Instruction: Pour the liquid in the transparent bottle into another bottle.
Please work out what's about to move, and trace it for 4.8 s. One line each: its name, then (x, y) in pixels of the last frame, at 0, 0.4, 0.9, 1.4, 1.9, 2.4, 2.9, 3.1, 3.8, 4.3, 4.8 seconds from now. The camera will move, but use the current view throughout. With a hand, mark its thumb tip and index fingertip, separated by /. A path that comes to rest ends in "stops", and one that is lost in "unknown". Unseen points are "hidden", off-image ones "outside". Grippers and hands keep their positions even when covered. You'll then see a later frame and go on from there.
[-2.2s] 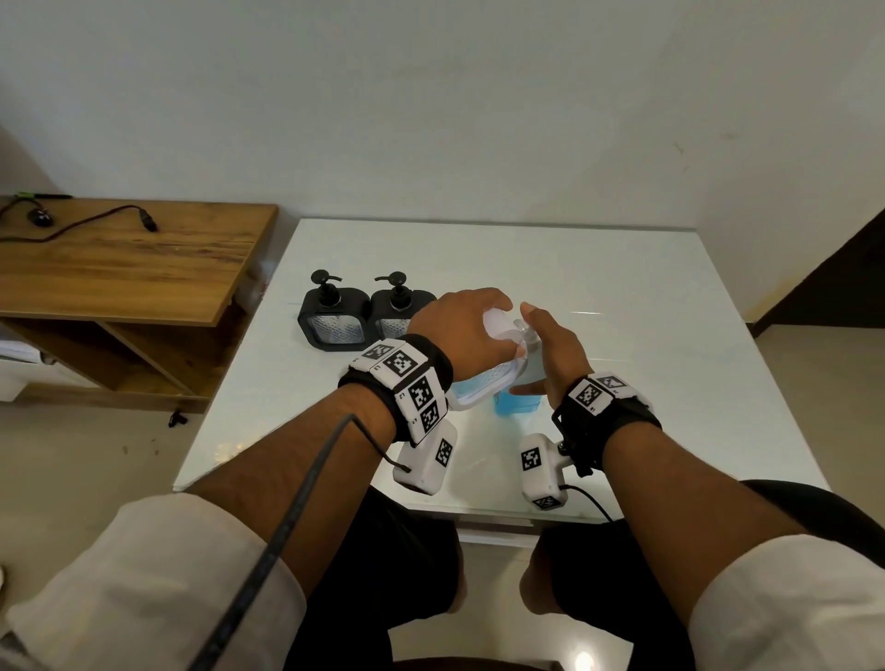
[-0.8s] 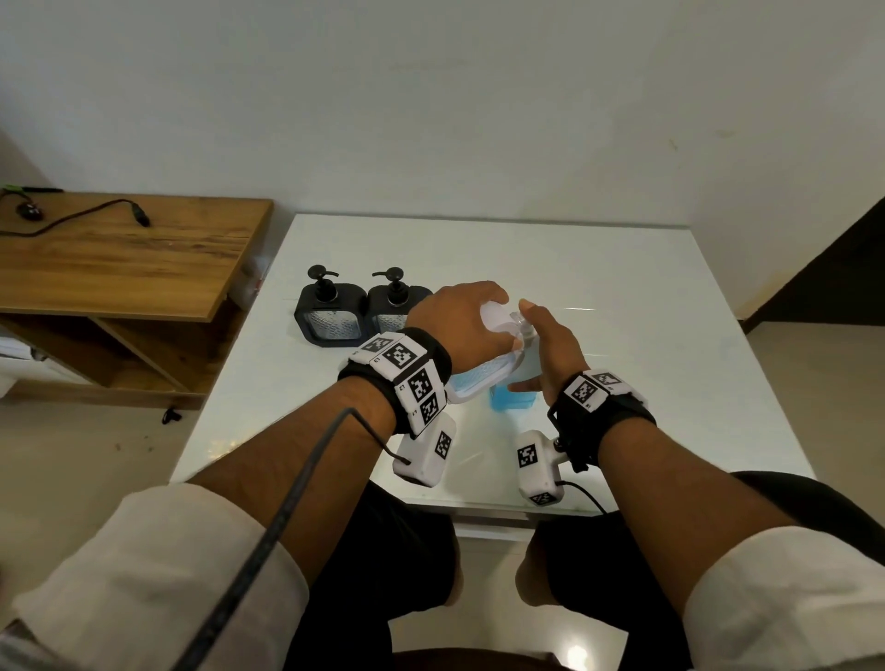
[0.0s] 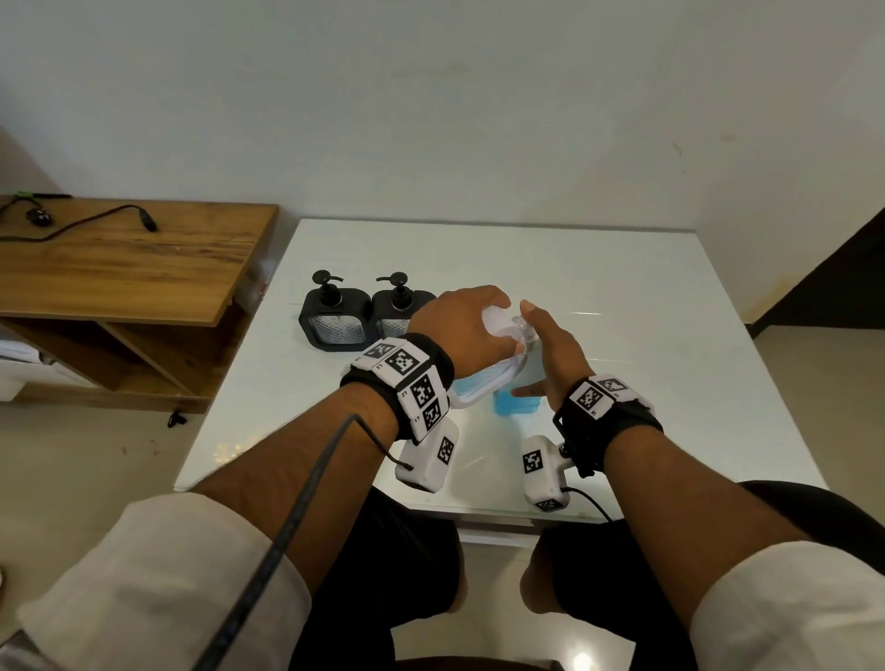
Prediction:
white-framed translucent bottle with blue liquid: (483, 362) (481, 362) (474, 359) (462, 360) (460, 353) (467, 353) (469, 353) (474, 355) (484, 355) stops
left hand: (517, 339)/(506, 306) (515, 336)/(504, 304) (507, 336)/(497, 302) (498, 340)/(487, 304) (493, 334)/(485, 297) (503, 335)/(494, 299) (503, 335)/(497, 299) (508, 336)/(502, 300) (520, 332)/(513, 297) stops
right hand: (520, 302)/(501, 324) (517, 296)/(497, 323) (517, 287)/(493, 340) (513, 295)/(506, 346) (518, 299)/(515, 338) (529, 301)/(515, 338) (509, 289)/(495, 335) (513, 294)/(509, 323) (534, 317)/(524, 320) (525, 317)/(526, 326) (526, 317)/(529, 325)

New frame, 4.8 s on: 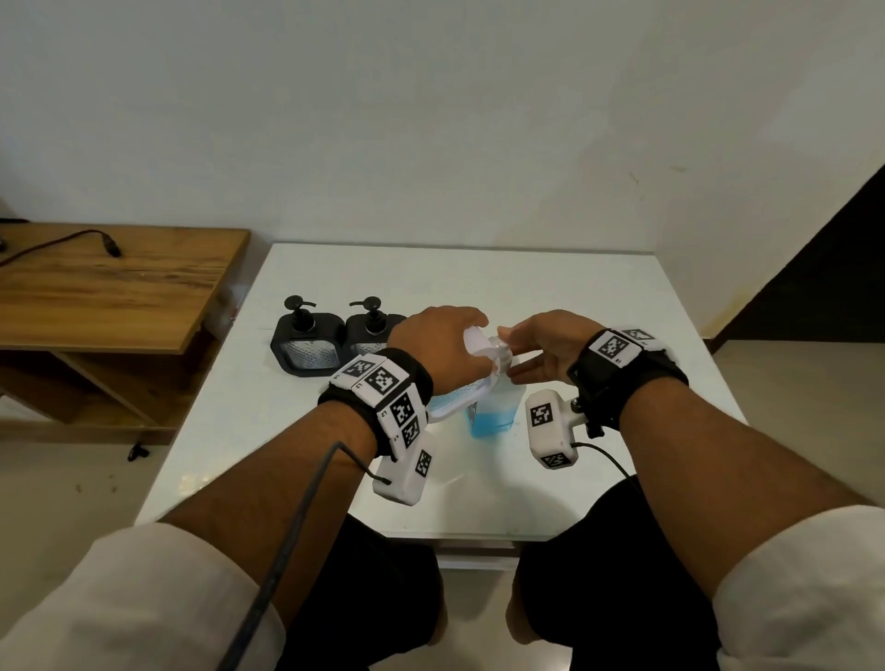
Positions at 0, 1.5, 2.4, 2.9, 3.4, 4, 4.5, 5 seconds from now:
right hand: (497, 339)/(501, 347) (497, 340)/(504, 350) (501, 350)/(499, 352) (499, 342)/(502, 349) (490, 332)/(501, 347) (488, 329)/(501, 346) (487, 324)/(501, 345) (479, 319)/(471, 363)

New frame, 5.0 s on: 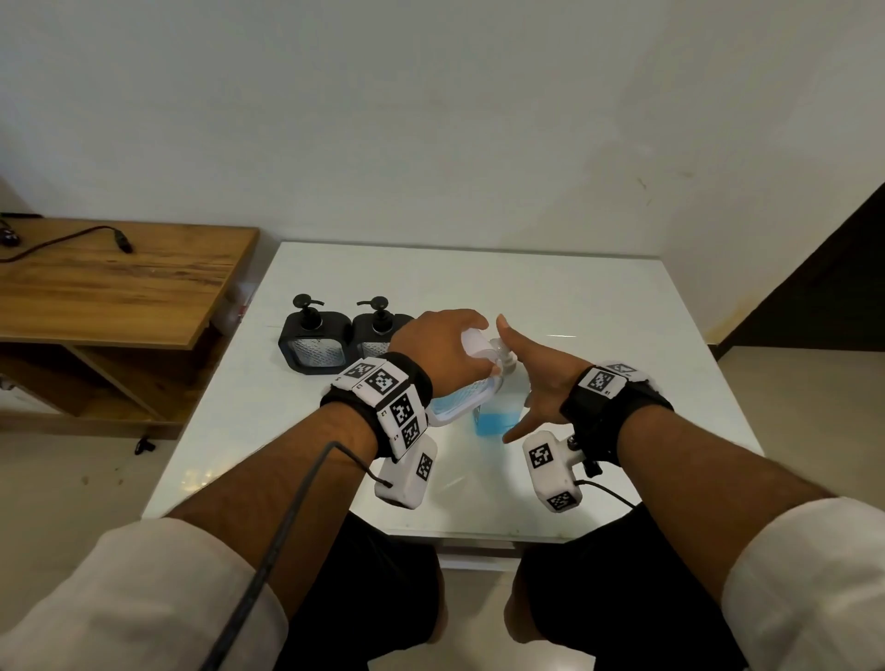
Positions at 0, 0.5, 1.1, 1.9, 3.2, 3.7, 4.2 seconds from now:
right hand: (485, 320)/(476, 364) (488, 313)/(471, 350) (500, 312)/(477, 351) (490, 312)/(479, 343) (498, 313)/(476, 347) stops

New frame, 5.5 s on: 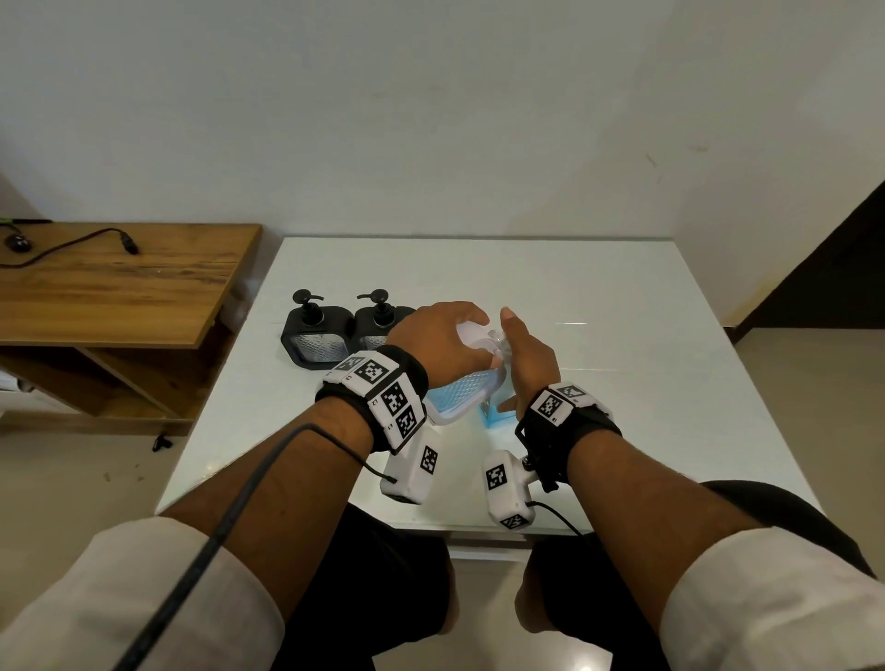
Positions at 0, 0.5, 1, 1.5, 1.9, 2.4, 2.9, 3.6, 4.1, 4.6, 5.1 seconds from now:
right hand: (504, 308)/(485, 342) (506, 305)/(484, 342) (502, 308)/(485, 342) (500, 308)/(482, 343) (505, 303)/(481, 336) (489, 314)/(479, 335) (495, 310)/(476, 338) (497, 315)/(484, 336) (494, 322)/(488, 353) (500, 333)/(503, 353) (495, 326)/(500, 357)

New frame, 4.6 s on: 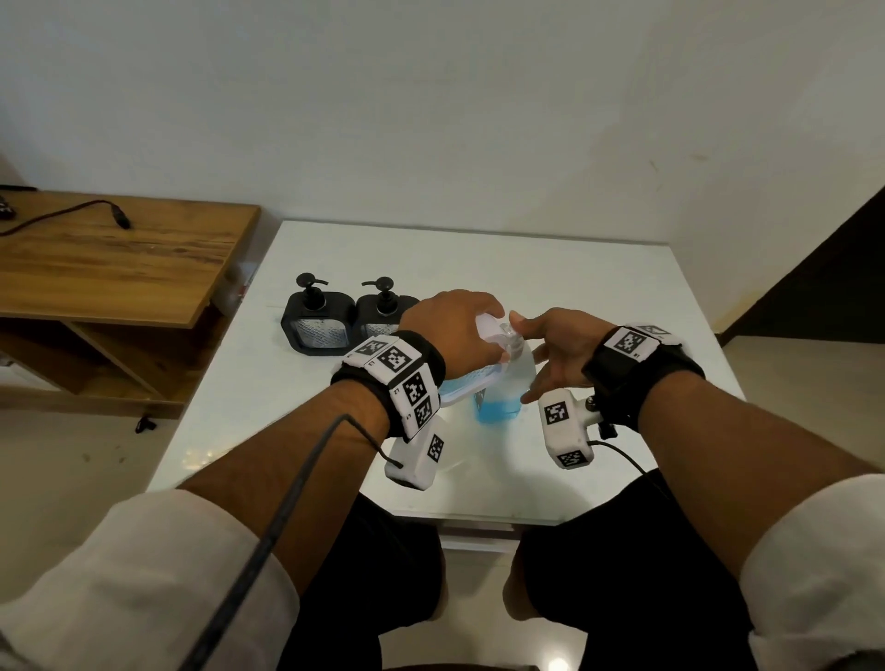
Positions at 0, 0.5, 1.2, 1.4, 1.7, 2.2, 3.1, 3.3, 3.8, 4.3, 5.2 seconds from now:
right hand: (506, 327)/(506, 347) (502, 319)/(503, 350) (503, 319)/(500, 347) (505, 326)/(504, 352) (510, 319)/(501, 349) (507, 325)/(510, 349) (511, 328)/(503, 348) (511, 327)/(507, 346) (507, 305)/(504, 346) (492, 305)/(489, 347) (495, 299)/(480, 332)

